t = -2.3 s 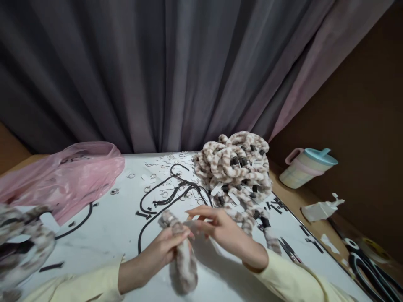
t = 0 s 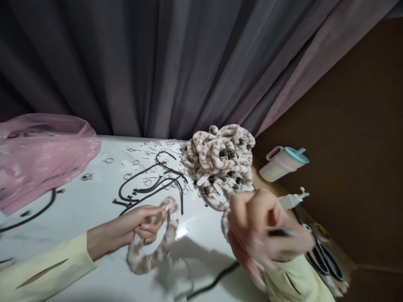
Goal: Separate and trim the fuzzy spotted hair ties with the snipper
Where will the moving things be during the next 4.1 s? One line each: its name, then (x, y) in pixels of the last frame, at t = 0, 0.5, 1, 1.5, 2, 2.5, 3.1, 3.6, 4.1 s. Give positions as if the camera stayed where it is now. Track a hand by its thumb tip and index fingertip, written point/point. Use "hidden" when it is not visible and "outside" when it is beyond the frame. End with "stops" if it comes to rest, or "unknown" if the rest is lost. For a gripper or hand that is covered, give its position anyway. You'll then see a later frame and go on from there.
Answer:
fuzzy spotted hair tie: (154, 242) (165, 234) (172, 227) (180, 221) (197, 213) (211, 219) (194, 228) (180, 210) (182, 194)
thin black strip: (215, 279) (193, 217) (202, 199) (209, 201) (218, 204) (209, 215) (196, 183) (191, 196) (190, 212)
left hand: (168, 207)/(163, 221) (193, 217)/(193, 224) (203, 197)/(193, 208) (202, 207)/(191, 212) (198, 213)/(199, 216) (203, 223)/(208, 220) (202, 206)/(199, 208) (191, 186)/(186, 189) (189, 191)/(188, 190)
right hand: (232, 230)/(212, 238) (209, 215)/(190, 220) (209, 203)/(197, 206) (208, 203)/(193, 206) (225, 199)/(210, 201) (216, 202)/(197, 205) (212, 188)/(198, 179) (202, 216)/(189, 191) (196, 198)/(208, 219)

